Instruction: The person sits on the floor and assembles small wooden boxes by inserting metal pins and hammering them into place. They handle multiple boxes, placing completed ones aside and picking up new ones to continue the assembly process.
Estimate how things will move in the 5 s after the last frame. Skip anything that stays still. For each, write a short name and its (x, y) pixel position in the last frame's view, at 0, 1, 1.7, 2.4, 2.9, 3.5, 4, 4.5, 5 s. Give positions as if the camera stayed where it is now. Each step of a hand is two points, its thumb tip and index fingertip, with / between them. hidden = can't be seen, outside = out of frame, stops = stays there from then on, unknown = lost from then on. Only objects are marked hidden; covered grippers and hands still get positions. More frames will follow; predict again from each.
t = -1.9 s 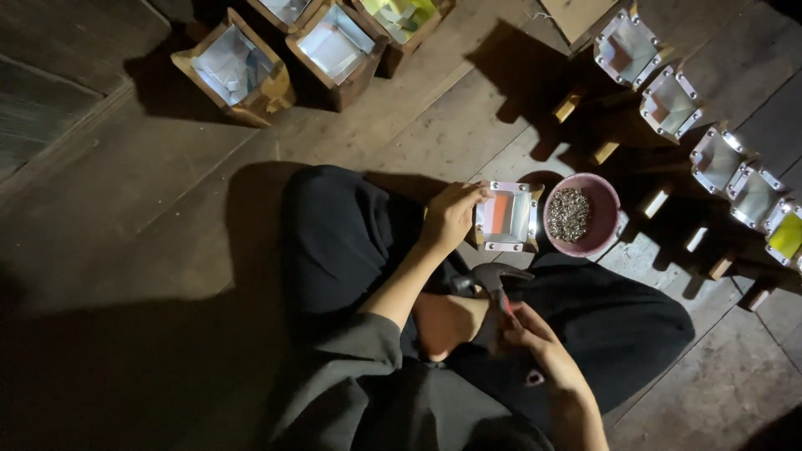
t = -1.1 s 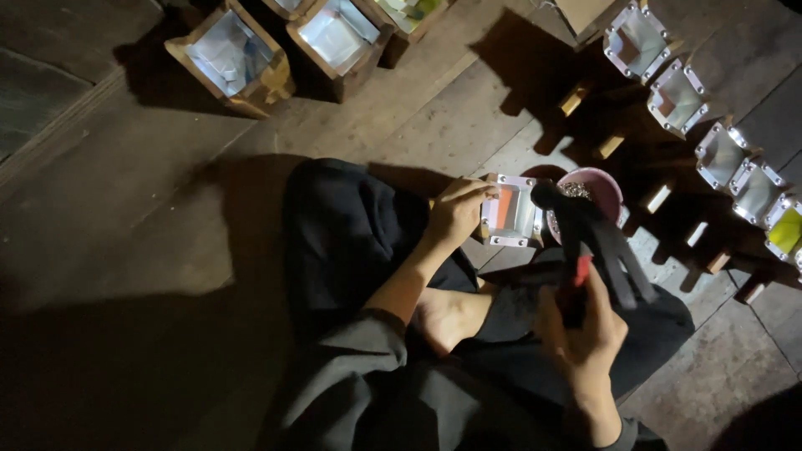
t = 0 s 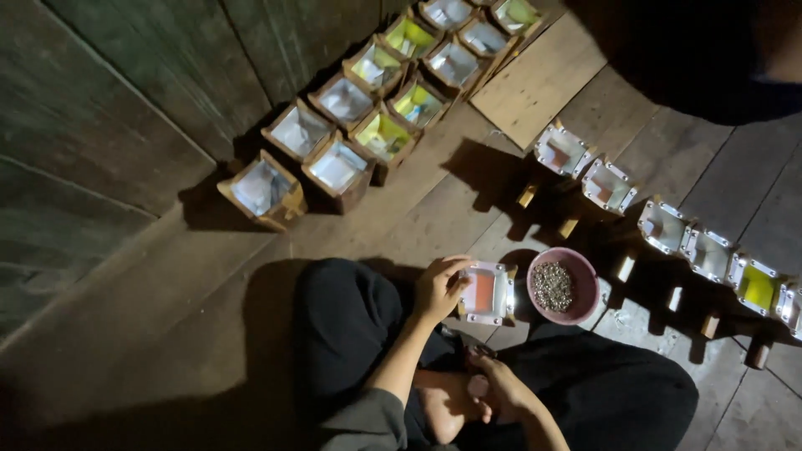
claw hammer with red and black handle: (476, 365) (470, 368) (470, 368) (470, 368) (470, 368) (481, 365) (512, 326) (495, 314) (517, 322)
left hand: (469, 279)/(473, 262) (447, 262)/(456, 275) (459, 291)/(447, 273) (457, 291)/(445, 274) (462, 289)/(444, 273) (460, 290)/(443, 274) (463, 289)/(444, 274) (467, 291)/(446, 274) (475, 327)/(445, 281)
right hand: (471, 354)/(472, 383) (556, 298)/(557, 302) (462, 276)/(461, 281) (454, 270)/(457, 281) (480, 329)/(483, 346) (472, 385)/(470, 373) (505, 367)/(521, 336) (492, 351)/(503, 315) (503, 357)/(516, 332)

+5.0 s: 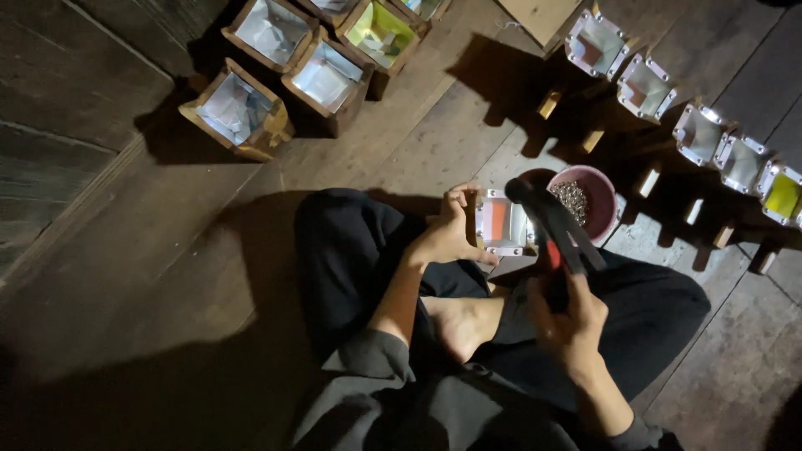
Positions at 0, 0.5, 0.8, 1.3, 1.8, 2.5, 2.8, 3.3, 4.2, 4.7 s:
claw hammer with red and black handle: (551, 251) (549, 250) (519, 252) (570, 283) (497, 288) (493, 301) stops
wooden box with handle and pinned metal rim: (505, 223) (507, 221) (511, 227) (518, 223) (526, 225) (540, 214) (568, 217) outside outside hidden
left hand: (499, 256)/(465, 208) (504, 262)/(471, 207) (503, 261)/(477, 203) (497, 222)/(473, 196) (486, 206)/(464, 196) (512, 216)/(482, 206) (496, 234)/(483, 234) (474, 215)/(466, 219) (485, 222)/(476, 220) (385, 182)/(367, 177)
right hand: (532, 286)/(549, 261) (526, 288)/(549, 261) (513, 287)/(526, 253) (551, 317)/(560, 292) (492, 287)/(496, 281) (460, 263)/(475, 267) (501, 272)/(509, 258) (719, 318)/(742, 318) (767, 321)/(770, 316) unknown

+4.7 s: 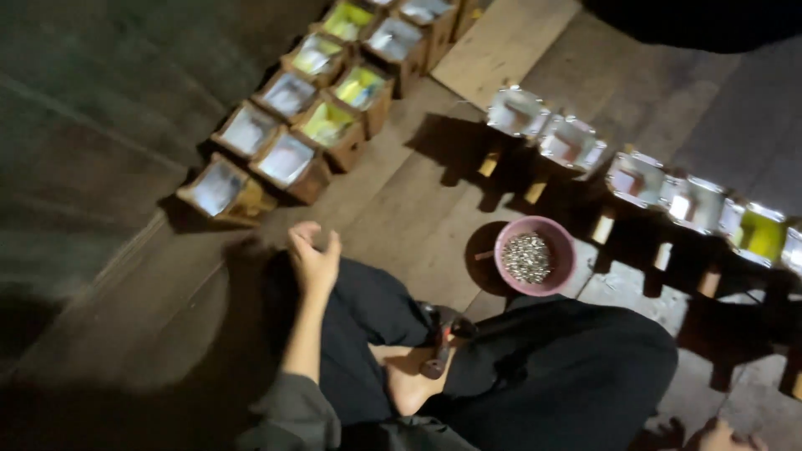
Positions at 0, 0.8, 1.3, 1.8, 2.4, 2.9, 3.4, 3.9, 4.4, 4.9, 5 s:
wooden box with handle and blue patterned lining: (222, 190) (224, 231) (395, 262) (434, 275) (431, 249) (417, 257) stops
left hand: (332, 234)/(315, 231) (244, 261)/(226, 257) (350, 275)/(362, 280) (415, 282)/(408, 288) (390, 241)/(387, 239) (400, 262)/(377, 253) (408, 264)/(392, 255) (406, 254)/(395, 246) (407, 254)/(397, 246) (402, 250)/(388, 242) (400, 250)/(384, 240)

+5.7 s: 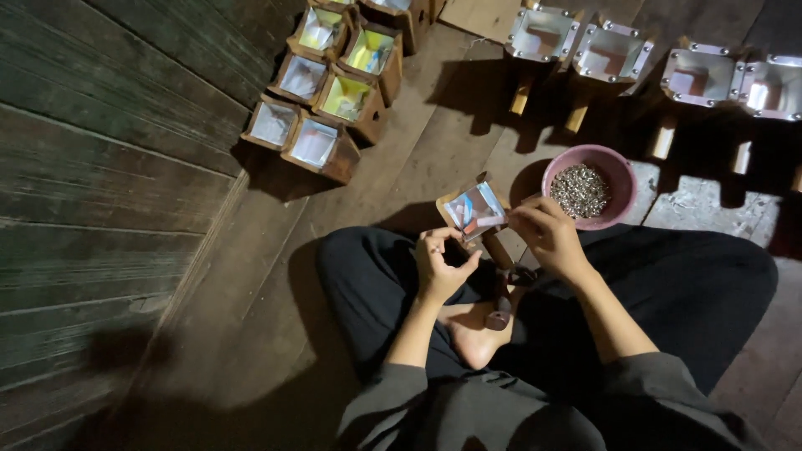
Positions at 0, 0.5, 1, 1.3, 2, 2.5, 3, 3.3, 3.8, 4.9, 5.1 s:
claw hammer with red and black handle: (504, 297) (504, 297) (504, 297) (504, 297) (504, 297) (504, 297) (504, 297) (504, 297) (504, 297) (507, 295) (524, 283)
wooden box with handle and blue patterned lining: (474, 212) (475, 210) (475, 209) (474, 210) (489, 206) (490, 205) (489, 205) (489, 204) (495, 202) stops
left hand: (478, 249)/(446, 255) (483, 241)/(459, 253) (482, 237)/(463, 246) (480, 237)/(464, 245) (505, 229)/(498, 236) (507, 227)/(495, 240) (509, 227)/(494, 241) (507, 229)/(487, 239) (512, 188)/(513, 185) (524, 193)/(522, 190) (527, 193)/(526, 189)
right hand: (511, 222)/(510, 213) (499, 231)/(499, 225) (499, 231)/(502, 223) (500, 231)/(499, 223) (510, 214)/(518, 187) (504, 212)/(519, 186) (503, 213)/(518, 185) (504, 211)/(516, 182) (502, 207)/(513, 173) (491, 288)/(508, 292) (513, 293)/(519, 280)

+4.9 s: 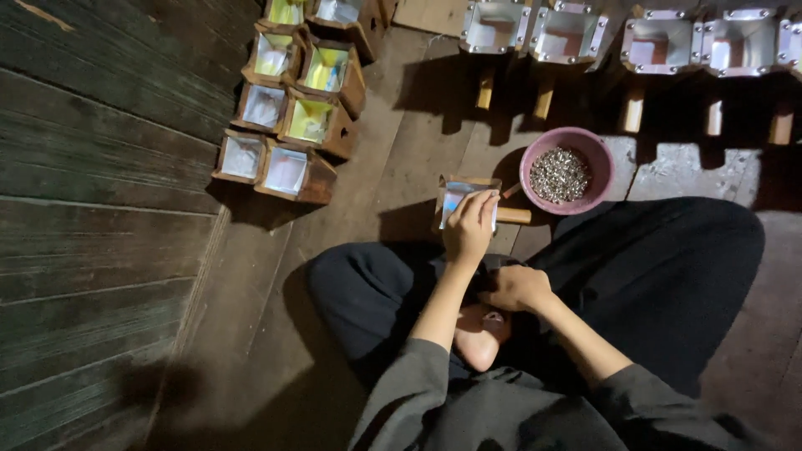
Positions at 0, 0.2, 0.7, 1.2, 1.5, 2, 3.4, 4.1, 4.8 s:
claw hammer with red and black handle: (497, 298) (513, 283) (594, 223) (574, 219) (569, 233) (504, 284) (500, 294) stops
left hand: (497, 197)/(495, 193) (499, 197)/(498, 192) (498, 195)/(499, 190) (498, 197)/(502, 194) (495, 198)/(500, 195) (498, 203)/(474, 164) (491, 207)/(460, 188) stops
right hand: (481, 293)/(499, 293) (504, 294)/(509, 279) (578, 260)/(590, 210) (555, 252)/(568, 208) (567, 275)/(566, 239) (500, 284)/(503, 291) (560, 185)/(567, 186) (576, 164)/(581, 162) (503, 188)/(504, 188)

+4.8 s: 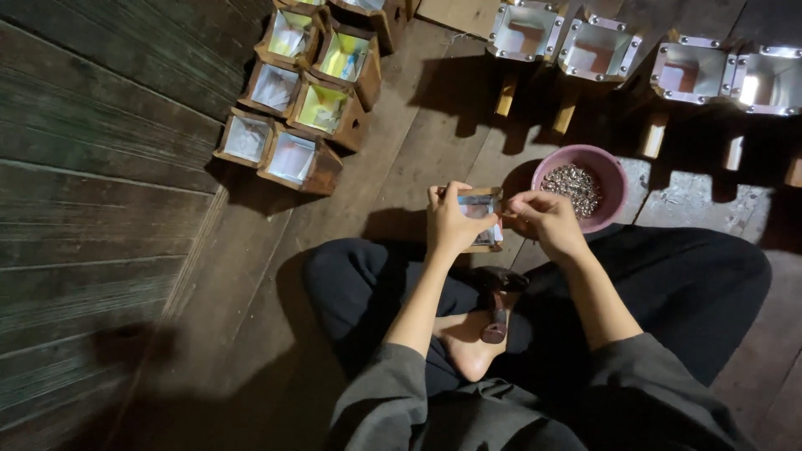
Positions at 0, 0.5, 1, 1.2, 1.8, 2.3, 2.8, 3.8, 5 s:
claw hammer with red and black handle: (497, 307) (497, 307) (497, 307) (495, 305) (573, 266) (528, 237) (544, 247) (500, 298) (502, 292)
wooden box with handle and blue patterned lining: (476, 219) (477, 220) (477, 219) (478, 219) (478, 219) (480, 218) (478, 219) (489, 219) (484, 235)
left hand: (497, 220)/(468, 193) (498, 221)/(468, 194) (499, 221)/(468, 194) (500, 225)/(468, 194) (498, 227)/(466, 180) (494, 235)/(461, 176) (490, 232)/(462, 177) (515, 215)/(533, 211) (445, 225)/(443, 222)
right hand: (512, 199)/(512, 199) (494, 201)/(498, 203) (526, 218)/(525, 227) (491, 290)/(506, 299) (574, 300)/(574, 252) (533, 267)/(541, 224) (542, 278)/(552, 235) (504, 292)/(516, 308) (517, 280)/(525, 275)

